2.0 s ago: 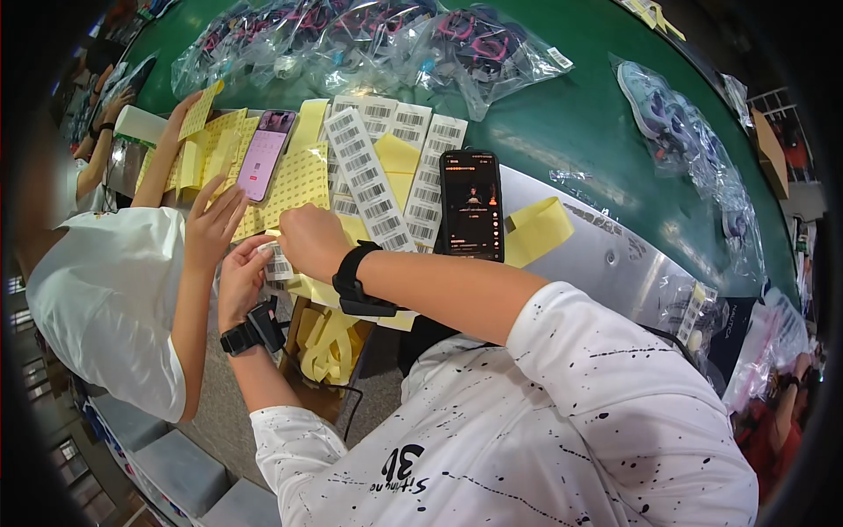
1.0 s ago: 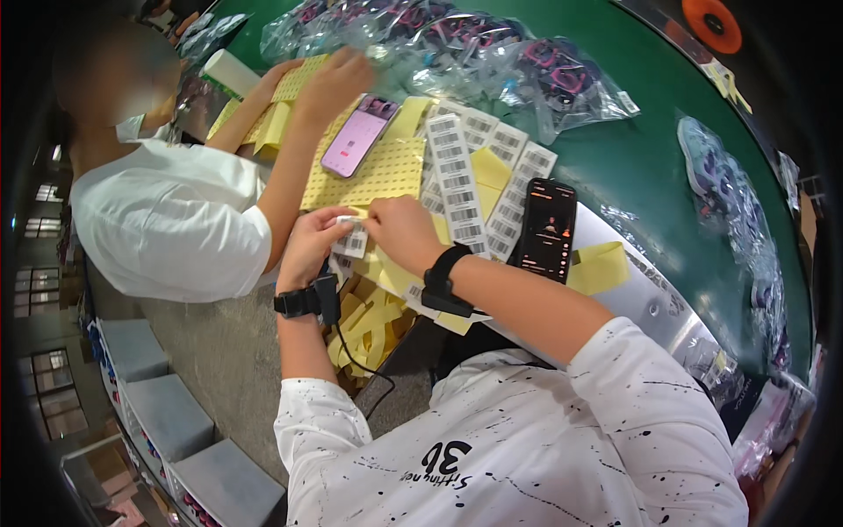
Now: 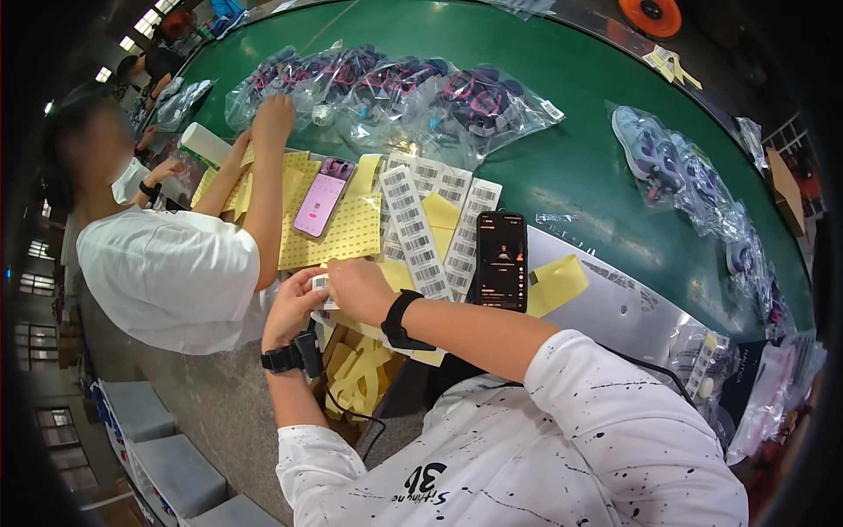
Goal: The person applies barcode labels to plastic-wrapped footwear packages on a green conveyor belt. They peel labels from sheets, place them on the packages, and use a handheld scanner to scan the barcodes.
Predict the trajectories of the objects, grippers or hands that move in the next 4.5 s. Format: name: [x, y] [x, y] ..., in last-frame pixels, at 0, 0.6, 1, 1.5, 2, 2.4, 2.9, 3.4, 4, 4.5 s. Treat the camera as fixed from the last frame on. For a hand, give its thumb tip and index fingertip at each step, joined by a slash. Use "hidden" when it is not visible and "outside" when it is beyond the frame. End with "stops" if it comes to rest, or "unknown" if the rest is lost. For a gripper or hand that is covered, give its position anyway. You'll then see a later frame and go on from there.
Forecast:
bagged light blue shoes: [643, 152] [643, 152] [614, 141] [584, 153] [587, 146] stops
bagged light blue shoes with green tag: [688, 178] [688, 178] [688, 178] [688, 178] [688, 178] [688, 178] [688, 178] [688, 178] [661, 154] [616, 148]
small barcode label: [321, 283] [618, 82] [630, 80] [638, 80] [677, 112] [660, 85] [636, 106] [632, 96] [608, 87] [608, 87]
left hand: [325, 291]/[326, 273] [283, 309]/[275, 295] [427, 264]/[418, 233] [553, 273]/[557, 246] [559, 275]/[561, 252] [551, 276]/[553, 253] [559, 282]/[563, 261] [554, 282]/[558, 260] [543, 290]/[544, 270] [362, 332]/[342, 319]
right hand: [330, 288]/[334, 280] [608, 113]/[611, 102] [609, 151]/[634, 119] [608, 107]/[626, 94] [664, 126]/[669, 123] [654, 97]/[654, 100] [634, 119]/[640, 121] [633, 107]/[638, 108] [673, 141]/[672, 140] [647, 186]/[641, 174]

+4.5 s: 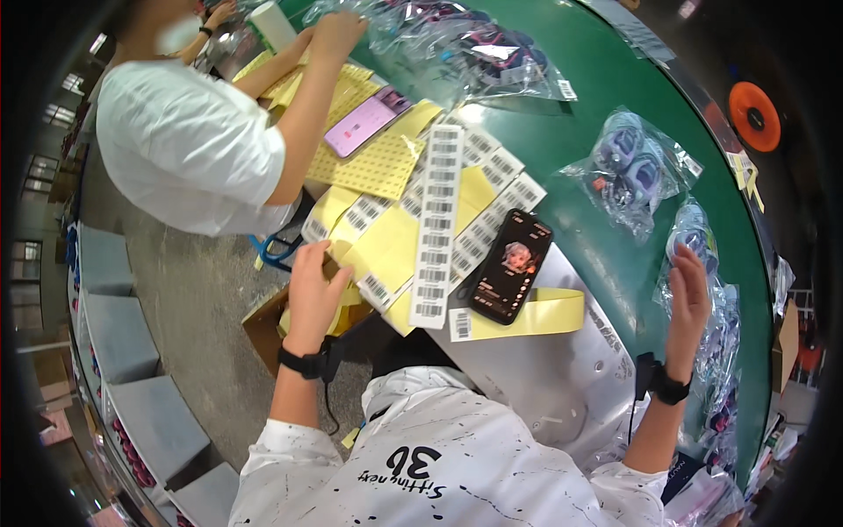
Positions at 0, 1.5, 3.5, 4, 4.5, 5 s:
small barcode label: hidden hidden hidden [556, 265] [691, 202] [702, 190]
left hand: [345, 266]/[331, 245] [390, 210]/[389, 208] [406, 195]/[428, 194] [528, 237]/[543, 226] [549, 271]/[551, 258] [568, 298]/[571, 275]
right hand: [676, 274]/[676, 259] [424, 220]/[421, 212] [475, 225]/[487, 216] [581, 272]/[579, 273] [703, 209]/[698, 211] [697, 197]/[702, 194]

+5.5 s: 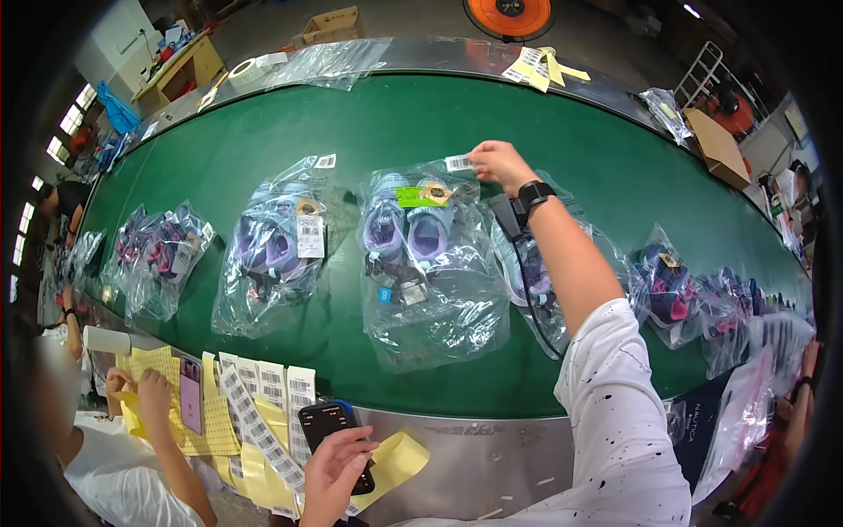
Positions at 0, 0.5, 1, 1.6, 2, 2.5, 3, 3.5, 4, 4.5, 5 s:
long barcode label strip: [257, 432] [257, 432] [257, 432] [291, 437] [295, 443] [282, 443] [282, 457] [281, 456] [287, 455] [280, 450] [268, 441]
small barcode label: [458, 163] [456, 166] hidden hidden hidden hidden hidden hidden hidden hidden [339, 176]
small barcode label: hidden hidden hidden hidden hidden hidden hidden hidden hidden [237, 393] [339, 277]
left hand: [365, 458]/[362, 431] [367, 463]/[363, 435] [295, 460]/[294, 443] [249, 373]/[245, 359] [245, 367]/[242, 357] [245, 370]/[242, 364] [246, 384]/[245, 378] [246, 392]/[250, 386] [247, 389]/[251, 381] [235, 402]/[241, 399] [253, 430]/[252, 409]
right hand: [467, 153]/[470, 155] [453, 166]/[454, 164] [395, 144]/[407, 140] [267, 360]/[260, 353] [266, 355]/[261, 352] [260, 362]/[264, 356] [249, 369]/[255, 372] [245, 384]/[252, 388] [246, 378]/[254, 383] [264, 352]/[269, 353] [252, 420]/[246, 395]

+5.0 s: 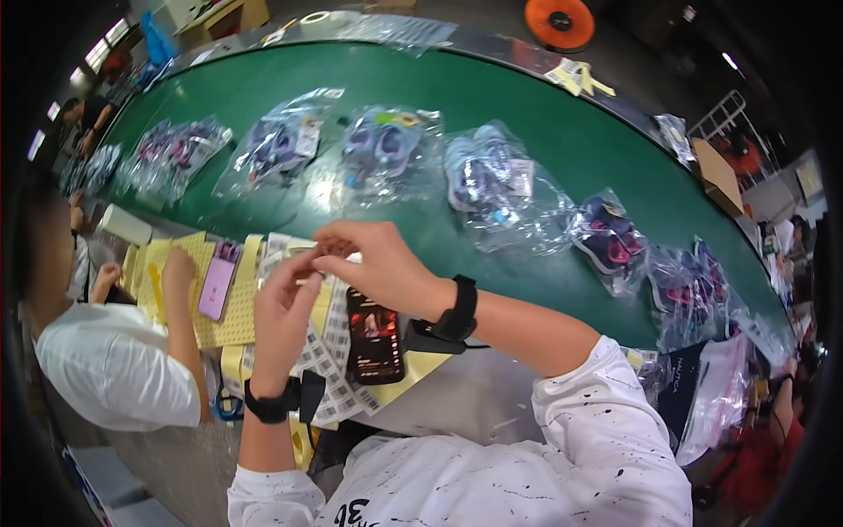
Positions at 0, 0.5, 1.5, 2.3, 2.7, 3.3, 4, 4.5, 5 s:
bagged light blue shoes: [498, 184] [498, 184] [498, 184] [477, 175] [403, 167] stops
bagged navy and pink shoes: [610, 241] [610, 241] [610, 241] [610, 241] [559, 227] [533, 250] stops
yellow backing strip: [424, 362] [424, 362] [424, 362] [424, 362] [424, 362] [424, 362] [451, 346] [443, 349] [442, 343]
small barcode label: [405, 182] [556, 102] [535, 128] [479, 125] [447, 125] stops
small barcode label: [364, 401] [364, 401] [364, 401] [364, 401] [364, 401] [364, 401] [464, 401] [467, 383] [461, 384]
left hand: [316, 279]/[318, 260] [387, 359]/[389, 345] [422, 343]/[427, 329] [415, 345]/[417, 334] [325, 358]/[326, 348] [337, 402]/[334, 392] [457, 376]/[456, 373] [464, 387]/[467, 374] [464, 390]/[467, 366]
right hand: [327, 259]/[324, 240] [545, 112]/[544, 114] [531, 137]/[531, 139] [503, 145]/[508, 119] [586, 205]/[589, 198] [427, 356]/[423, 368] [477, 397]/[476, 397] [479, 383]/[482, 384] [487, 384]/[489, 381]

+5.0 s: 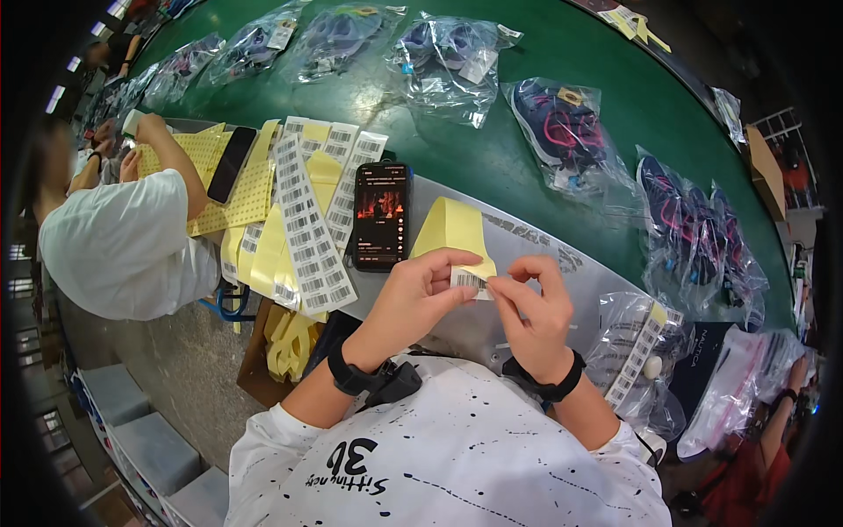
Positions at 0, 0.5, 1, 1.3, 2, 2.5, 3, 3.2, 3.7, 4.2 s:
bagged navy and pink shoes: [564, 134] [564, 134] [548, 126] [544, 127] [531, 133] [531, 133] [462, 70] [431, 55] stops
yellow backing strip: [454, 235] [403, 283] hidden hidden hidden hidden hidden hidden hidden hidden
small barcode label: [468, 281] [658, 115] [595, 82] [590, 85] [592, 77] [501, 51] stops
left hand: [471, 290]/[478, 264] [350, 335]/[363, 316] [245, 342]/[247, 342] [261, 317]/[262, 317] [271, 333]/[274, 332] [262, 306]/[263, 311] [311, 296]/[302, 288] [351, 306]/[341, 266] [313, 305]/[316, 280] [467, 296]/[477, 279]
right hand: [498, 289]/[500, 283] [642, 160]/[644, 146] [581, 101]/[600, 90] [590, 123]/[605, 101] [586, 98]/[587, 100] [588, 110]/[604, 84] [483, 88]/[493, 63] [473, 126]/[476, 100] [488, 238]/[484, 219] [582, 180]/[566, 178]

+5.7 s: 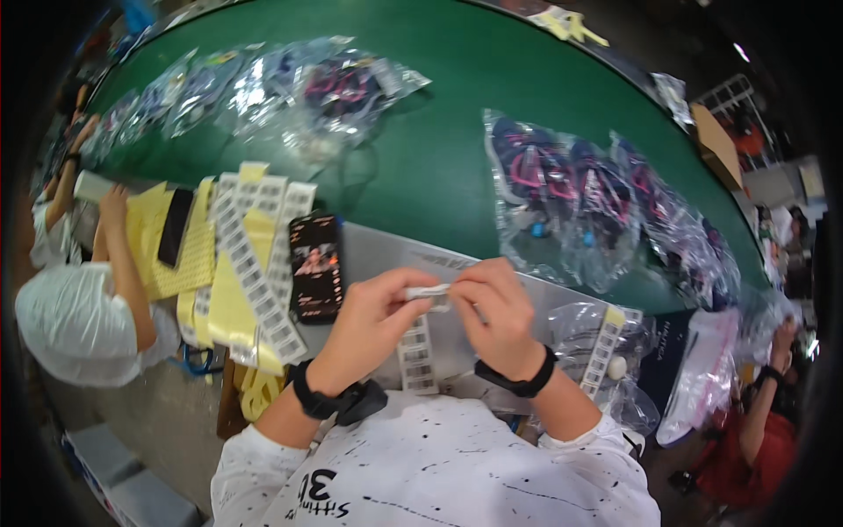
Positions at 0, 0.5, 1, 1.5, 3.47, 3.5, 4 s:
bagged navy and pink shoes: [529, 184] [529, 184] [529, 184] [452, 137] [455, 52] stops
bagged navy and pink shoes: [601, 211] [601, 211] [601, 211] [601, 211] [554, 184] [545, 180] [467, 119]
barcode label strip: [418, 343] [419, 345] [413, 338] [414, 342] [428, 326] [426, 327] [421, 305]
left hand: [424, 307]/[431, 287] [437, 302]/[444, 279] [431, 292]/[435, 259] [418, 317]/[421, 283] [401, 279]/[379, 226] [401, 279]/[381, 227] [382, 244]/[386, 229]
right hand: [457, 293]/[461, 288] [465, 287]/[467, 273] [508, 257]/[514, 241] [472, 168]/[488, 111] [567, 188]/[585, 166] [561, 183]/[580, 164] [433, 198]/[433, 164]

